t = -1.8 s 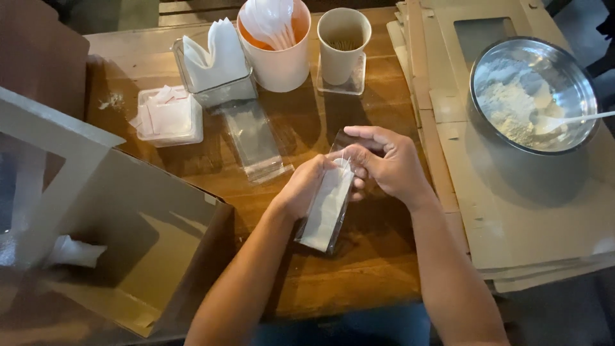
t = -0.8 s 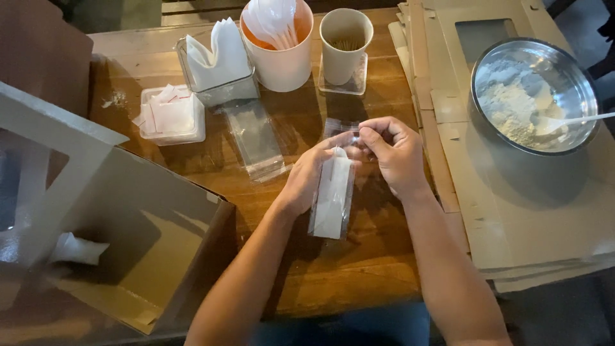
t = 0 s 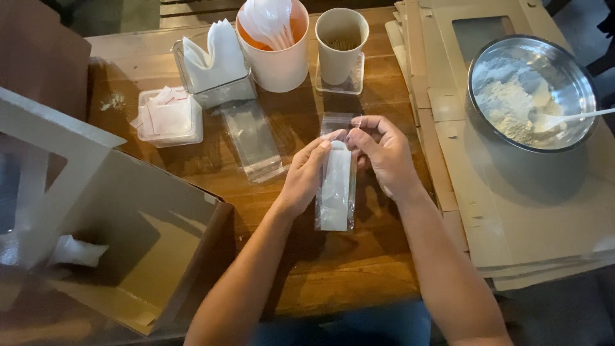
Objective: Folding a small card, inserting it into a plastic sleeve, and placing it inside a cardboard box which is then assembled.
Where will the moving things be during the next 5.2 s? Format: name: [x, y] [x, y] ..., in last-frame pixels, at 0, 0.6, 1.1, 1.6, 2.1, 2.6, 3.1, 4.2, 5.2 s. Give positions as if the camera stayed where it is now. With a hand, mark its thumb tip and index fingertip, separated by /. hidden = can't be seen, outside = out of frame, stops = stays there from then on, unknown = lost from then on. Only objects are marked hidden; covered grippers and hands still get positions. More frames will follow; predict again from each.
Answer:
clear plastic sleeve with white napkin and spoon: [336, 181] [340, 177] [349, 180] [334, 194] [340, 192] stops
left hand: [327, 142]/[344, 130] [336, 141]/[340, 136] [340, 153]/[339, 140] [321, 135]/[321, 137] [324, 136]/[321, 135] [305, 132]/[313, 134] [328, 141]/[329, 141] [335, 143]/[328, 137] [334, 144]/[329, 143]
right hand: [352, 130]/[354, 126] [355, 127]/[355, 127] [355, 125]/[357, 127] [333, 142]/[336, 144] [342, 138]/[343, 134] [349, 139]/[344, 136] [351, 133]/[345, 124] [332, 142]/[334, 143] [330, 146]/[332, 145]

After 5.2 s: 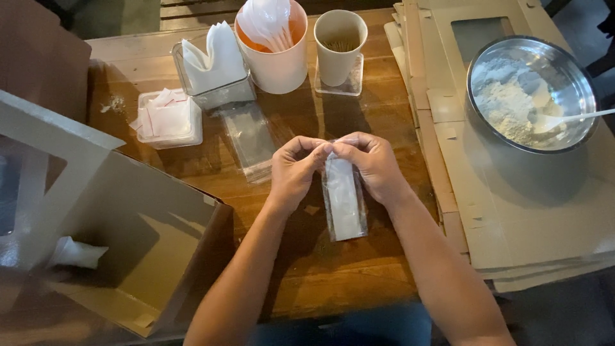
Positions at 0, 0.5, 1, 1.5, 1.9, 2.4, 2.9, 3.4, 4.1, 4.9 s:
clear plastic sleeve with white napkin and spoon: [342, 193] [339, 188] [341, 189] [339, 188] [342, 189] [335, 195] [340, 196] [328, 186] [324, 186] [330, 194]
left hand: [334, 145]/[328, 145] [325, 138]/[323, 145] [331, 139]/[328, 142] [329, 141]/[324, 144] [325, 141]/[320, 144] [325, 147]/[310, 127] [327, 150]/[313, 130] [313, 135]/[295, 122] [322, 138]/[322, 139] [333, 143]/[333, 143]
right hand: [329, 148]/[332, 146] [338, 140]/[340, 144] [338, 140]/[338, 142] [336, 140]/[337, 142] [338, 139]/[341, 138] [334, 145]/[337, 143] [330, 148]/[334, 148] [341, 141]/[342, 140] [341, 140]/[341, 141] [329, 146]/[333, 148]

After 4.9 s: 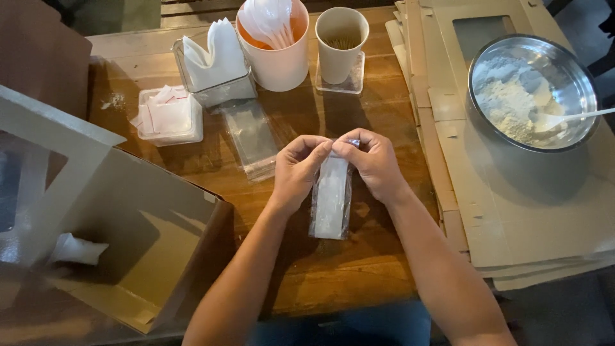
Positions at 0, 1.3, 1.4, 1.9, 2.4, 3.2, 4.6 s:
clear plastic sleeve with white napkin and spoon: [331, 192] [340, 190] [341, 192] [339, 185] [333, 192] [344, 193] [343, 188]
right hand: [330, 144]/[335, 146] [335, 146]/[339, 142] [332, 147]/[335, 144] [338, 140]/[342, 140] [333, 144]/[334, 143] [333, 144]/[335, 144] [345, 139]/[345, 138]

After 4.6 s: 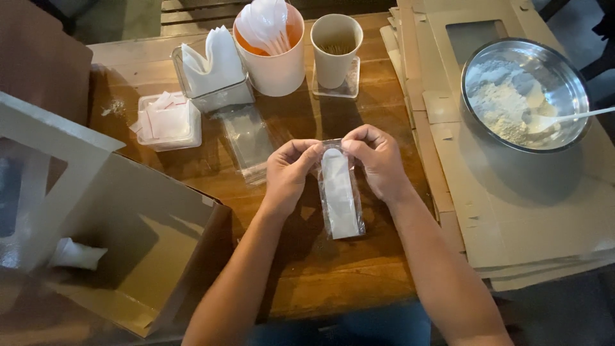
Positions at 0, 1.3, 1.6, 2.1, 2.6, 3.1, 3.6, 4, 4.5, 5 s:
clear plastic sleeve with white napkin and spoon: [339, 190] [331, 199] [341, 191] [338, 193] [329, 194] [339, 193] [336, 188] [344, 184] [349, 185] [297, 205]
left hand: [325, 145]/[324, 143] [324, 149]/[314, 141] [322, 147]/[309, 138] [321, 147]/[308, 139] [330, 152]/[311, 130] [322, 150]/[307, 133] [321, 148]/[308, 135] [338, 160]/[332, 159] [345, 171]/[339, 170] [285, 190]/[285, 185]
right hand: [340, 142]/[340, 141] [327, 149]/[329, 150] [342, 142]/[341, 141] [335, 148]/[338, 149] [335, 147]/[335, 147] [336, 149]/[338, 145] [344, 141]/[344, 142] [351, 138]/[350, 137] [350, 141]/[349, 143] [355, 130]/[339, 132]

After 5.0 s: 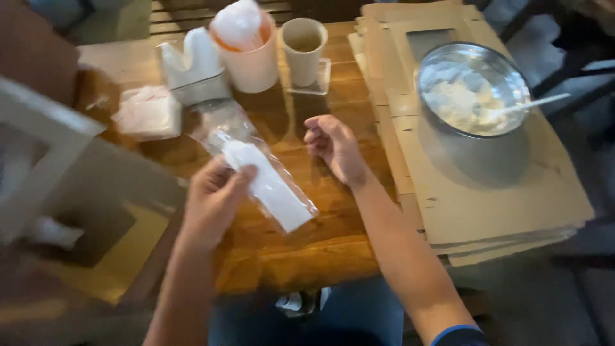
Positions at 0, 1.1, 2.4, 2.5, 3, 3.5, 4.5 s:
clear plastic sleeve with white napkin and spoon: [264, 181] [141, 211] [203, 254] [223, 264] [249, 263] [249, 262] [231, 246]
brown cardboard box with window lid: [77, 207] [77, 207] [152, 233] [175, 238] [205, 230] [206, 226] [196, 221]
left hand: [252, 166]/[253, 162] [129, 218]/[105, 229] [89, 262]/[85, 258] [111, 268]/[111, 265] [112, 252]/[122, 260] [104, 236]/[121, 231] [105, 247]/[121, 231]
right hand: [321, 119]/[308, 122] [320, 121]/[311, 125] [241, 241]/[232, 231] [262, 255]/[256, 239] [262, 190]/[274, 160] [237, 157]/[238, 165] [246, 164]/[237, 167]

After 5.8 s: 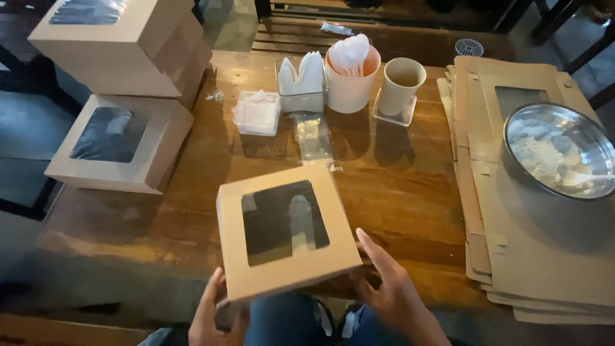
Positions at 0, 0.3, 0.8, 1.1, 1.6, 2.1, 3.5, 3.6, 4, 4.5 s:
clear plastic sleeve with white napkin and spoon: [302, 228] [298, 215] [297, 215] [297, 214] [295, 217] [294, 217] [260, 248] [253, 250] [213, 261] [141, 222]
brown cardboard box with window lid: [286, 231] [282, 221] [282, 222] [283, 220] [280, 223] [277, 222] [244, 248] [236, 250] [190, 261] [101, 219]
left hand: [248, 303]/[216, 270] [243, 290]/[207, 258] [242, 295]/[211, 263] [244, 291]/[215, 262] [243, 289]/[221, 262] [230, 281]/[219, 266] [199, 299]/[195, 290] [193, 301]/[186, 290] [183, 304]/[180, 285] [115, 284]/[133, 277]
right hand: [352, 278]/[359, 232] [346, 260]/[348, 220] [348, 260]/[342, 237] [354, 257]/[349, 234] [345, 265]/[342, 242] [343, 266]/[337, 244] [306, 294]/[316, 260] [298, 299]/[311, 264] [252, 321]/[268, 278] [242, 298]/[237, 263]

